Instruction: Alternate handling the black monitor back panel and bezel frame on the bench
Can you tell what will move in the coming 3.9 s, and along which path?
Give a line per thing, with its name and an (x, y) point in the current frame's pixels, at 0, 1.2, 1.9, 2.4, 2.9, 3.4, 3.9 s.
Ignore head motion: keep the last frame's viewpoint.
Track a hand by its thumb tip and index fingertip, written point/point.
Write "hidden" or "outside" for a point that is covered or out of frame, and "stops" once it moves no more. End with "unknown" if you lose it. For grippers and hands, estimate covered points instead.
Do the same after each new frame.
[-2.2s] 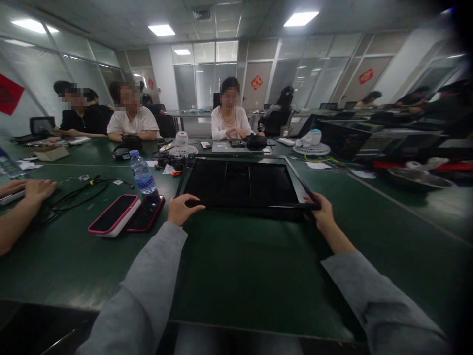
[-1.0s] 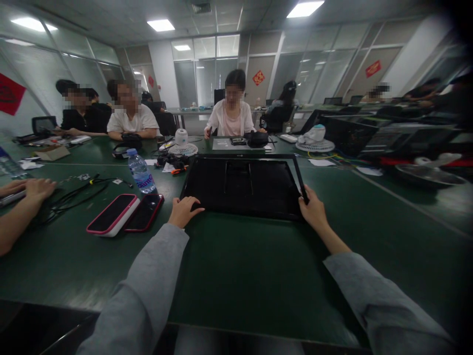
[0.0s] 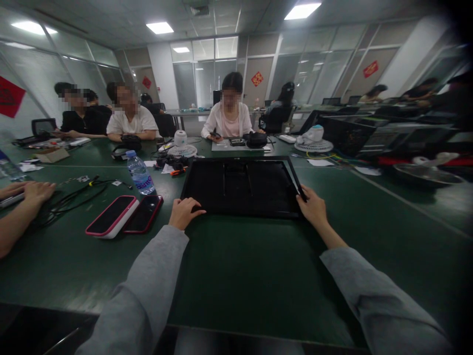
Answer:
left hand: (205, 211)/(200, 207) (183, 200)/(182, 195) (181, 198)/(178, 197) stops

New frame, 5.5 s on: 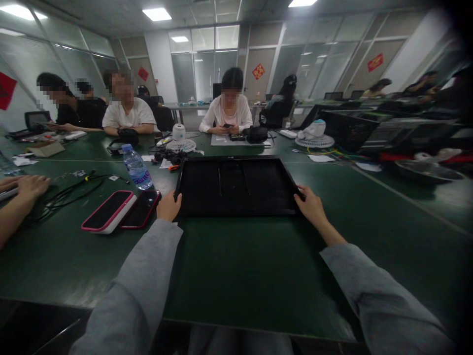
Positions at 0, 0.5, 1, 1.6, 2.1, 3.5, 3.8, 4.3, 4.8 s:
left hand: (181, 194)/(177, 194) (188, 195)/(177, 193) (188, 195)/(177, 193) (176, 191)/(176, 190) (192, 194)/(188, 183) (199, 201)/(198, 193) (189, 195)/(187, 186) (179, 193)/(177, 187) (179, 193)/(177, 188)
right hand: (295, 195)/(297, 186) (295, 194)/(296, 185) (294, 194)/(296, 186) (291, 194)/(293, 187) (295, 190)/(297, 180) (265, 202)/(258, 194) (272, 197)/(267, 188) (291, 193)/(292, 183) (291, 194)/(292, 183)

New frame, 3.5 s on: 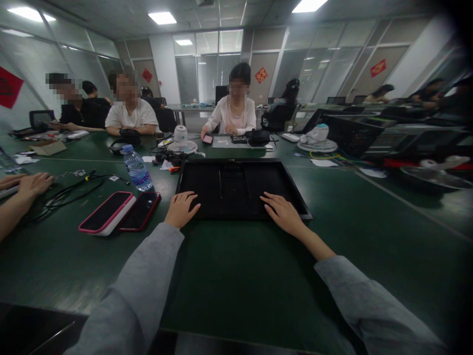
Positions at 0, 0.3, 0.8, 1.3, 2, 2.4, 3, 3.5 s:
left hand: (199, 204)/(198, 196) (189, 197)/(187, 188) (179, 195)/(177, 189) stops
right hand: (266, 206)/(260, 198) (273, 202)/(269, 192) (293, 198)/(295, 188) (293, 199)/(294, 188) (293, 199)/(295, 188) (293, 199)/(295, 188) (294, 199)/(295, 188) (298, 202)/(295, 188)

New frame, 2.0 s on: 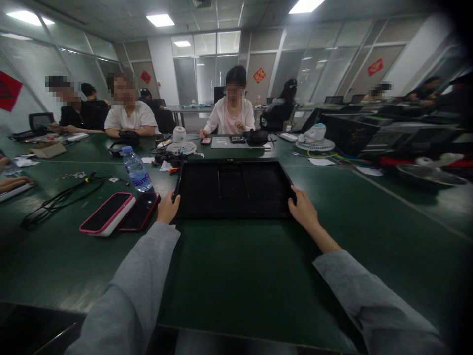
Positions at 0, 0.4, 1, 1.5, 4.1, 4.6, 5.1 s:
black monitor bezel frame: (234, 187) (234, 187) (234, 188) (234, 188) (370, 163) (260, 165) (244, 179)
black monitor back panel: (234, 187) (234, 187) (234, 187) (234, 188) (382, 192) stops
left hand: (178, 196)/(176, 190) (178, 196)/(176, 191) (179, 196)/(176, 190) (178, 195)/(175, 190) (176, 195)/(175, 191) (177, 190)/(166, 182) (176, 187)/(180, 193)
right hand: (290, 198)/(292, 186) (290, 198)/(292, 186) (291, 198)/(292, 186) (295, 201)/(292, 186) (367, 200)/(417, 185) (327, 192)/(350, 177) (311, 192)/(314, 187)

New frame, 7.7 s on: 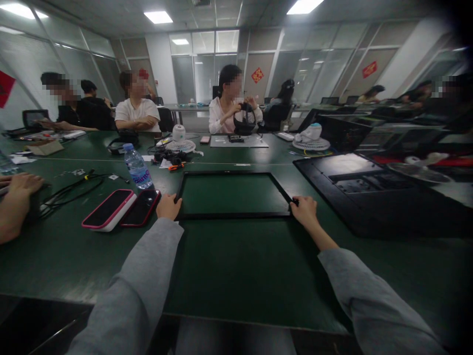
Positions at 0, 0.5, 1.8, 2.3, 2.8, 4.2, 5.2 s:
black monitor bezel frame: (232, 193) (232, 193) (243, 169) (241, 170) (238, 169) (242, 170) (238, 171)
left hand: (181, 198)/(178, 197) (180, 198)/(177, 196) (176, 187)/(170, 179) (176, 187)/(170, 180) (177, 188)/(174, 179) (172, 187)/(164, 175) (173, 187)/(166, 178)
right hand: (291, 203)/(292, 199) (291, 203)/(292, 199) (302, 192)/(306, 186) (301, 193)/(304, 187) (297, 196)/(302, 186) (300, 192)/(304, 185) (298, 191)/(299, 187)

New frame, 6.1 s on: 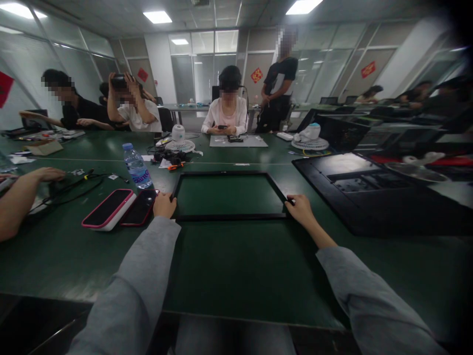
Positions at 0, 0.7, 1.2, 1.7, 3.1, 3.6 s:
black monitor bezel frame: (228, 194) (232, 194) (235, 194) (232, 190) (233, 159) (231, 153)
left hand: (175, 198)/(172, 195) (193, 200)/(191, 193) (206, 220)/(203, 203) (203, 214)/(197, 209) (195, 194)/(188, 193) (192, 191)/(186, 190)

